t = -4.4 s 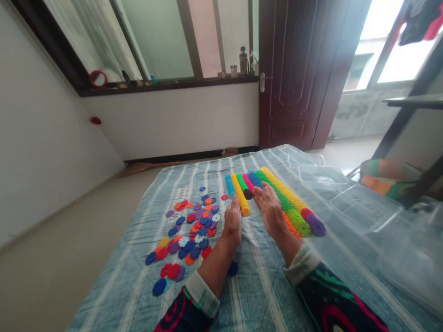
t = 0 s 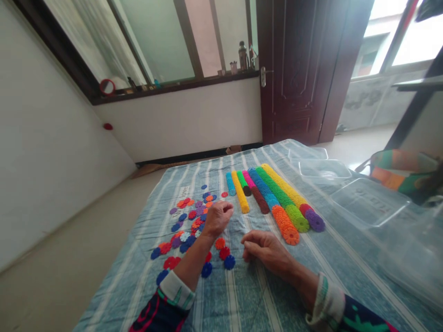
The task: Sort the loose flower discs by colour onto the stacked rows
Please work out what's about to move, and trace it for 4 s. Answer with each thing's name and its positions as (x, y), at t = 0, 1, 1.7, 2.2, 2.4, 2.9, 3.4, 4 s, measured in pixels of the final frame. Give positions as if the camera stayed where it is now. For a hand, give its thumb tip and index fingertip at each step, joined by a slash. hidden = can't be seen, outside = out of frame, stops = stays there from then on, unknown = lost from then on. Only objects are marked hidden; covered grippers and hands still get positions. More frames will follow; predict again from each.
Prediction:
red flower disc: (165, 248) (167, 255) (174, 240) (172, 237) (171, 237) (169, 239) stops
left hand: (232, 210)/(233, 211) (166, 262)/(171, 254) (178, 244)/(180, 244) (176, 240)/(178, 241) (176, 239)/(178, 239) (173, 240)/(176, 239) (173, 241)/(174, 240) (170, 242)/(174, 239)
right hand: (243, 245)/(241, 248) (242, 252)/(245, 255) (239, 250)/(242, 254) (239, 249)/(242, 252) (240, 250)/(242, 253) (242, 253)/(243, 256) stops

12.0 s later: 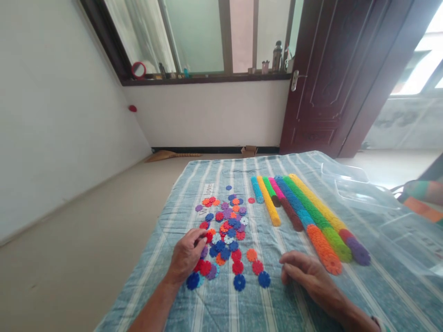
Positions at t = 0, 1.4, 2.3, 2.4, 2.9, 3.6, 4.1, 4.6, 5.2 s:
dark blue flower disc: (264, 279) (265, 281) (264, 272) (259, 275) (240, 285) stops
left hand: (205, 238)/(209, 235) (207, 239)/(211, 238) (208, 239)/(211, 237) (208, 239)/(211, 238) (207, 240)/(211, 237) (220, 273)/(214, 271) (215, 265)/(211, 269) (210, 277)/(210, 277) (213, 244)/(210, 249)
right hand: (283, 265)/(280, 268) (272, 288)/(266, 277) (267, 274)/(271, 277) (264, 276)/(267, 279) (245, 285)/(244, 287) (246, 291)/(244, 280) (246, 291)/(244, 280) (207, 324)/(210, 326) (206, 299)/(201, 300)

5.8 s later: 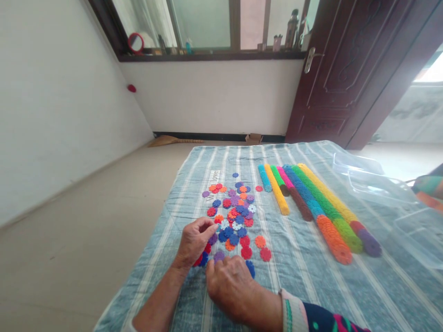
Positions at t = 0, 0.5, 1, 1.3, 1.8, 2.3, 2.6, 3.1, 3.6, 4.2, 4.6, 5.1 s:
light blue flower disc: hidden hidden (229, 230) (230, 228) (232, 228) (229, 225) (228, 225) (224, 221) (229, 224) (266, 186) stops
left hand: (219, 226)/(215, 230) (219, 225)/(215, 230) (223, 224)/(222, 228) (226, 226)/(224, 228) (229, 231)/(226, 230) (227, 231)/(224, 231) (226, 230)/(223, 231) (224, 226)/(221, 224) (228, 228)/(223, 221) (221, 223)/(217, 221) stops
right hand: (217, 277)/(213, 280) (216, 269)/(213, 274) (233, 225)/(232, 236) (231, 225)/(230, 230) (233, 219)/(230, 222) (243, 211)/(242, 208) (252, 202)/(252, 207) (247, 201)/(245, 199) (228, 229)/(221, 228) (267, 188)/(264, 188) (270, 187)/(265, 187) (270, 187)/(267, 184)

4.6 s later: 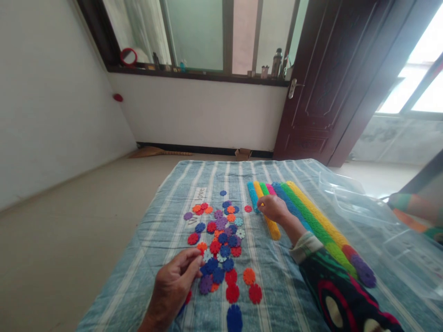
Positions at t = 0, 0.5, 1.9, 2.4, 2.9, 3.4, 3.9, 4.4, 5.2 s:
light blue flower disc: (239, 221) (239, 221) (239, 221) (239, 221) (239, 221) (239, 221) (241, 223) (260, 212) (259, 212)
right hand: (261, 208)/(256, 208) (262, 208)/(258, 205) (261, 212)/(257, 211) (261, 209)/(258, 206) (261, 211)/(258, 205) (251, 221)/(248, 214) (244, 221)/(243, 220) (263, 209)/(260, 210) (261, 218)/(262, 218)

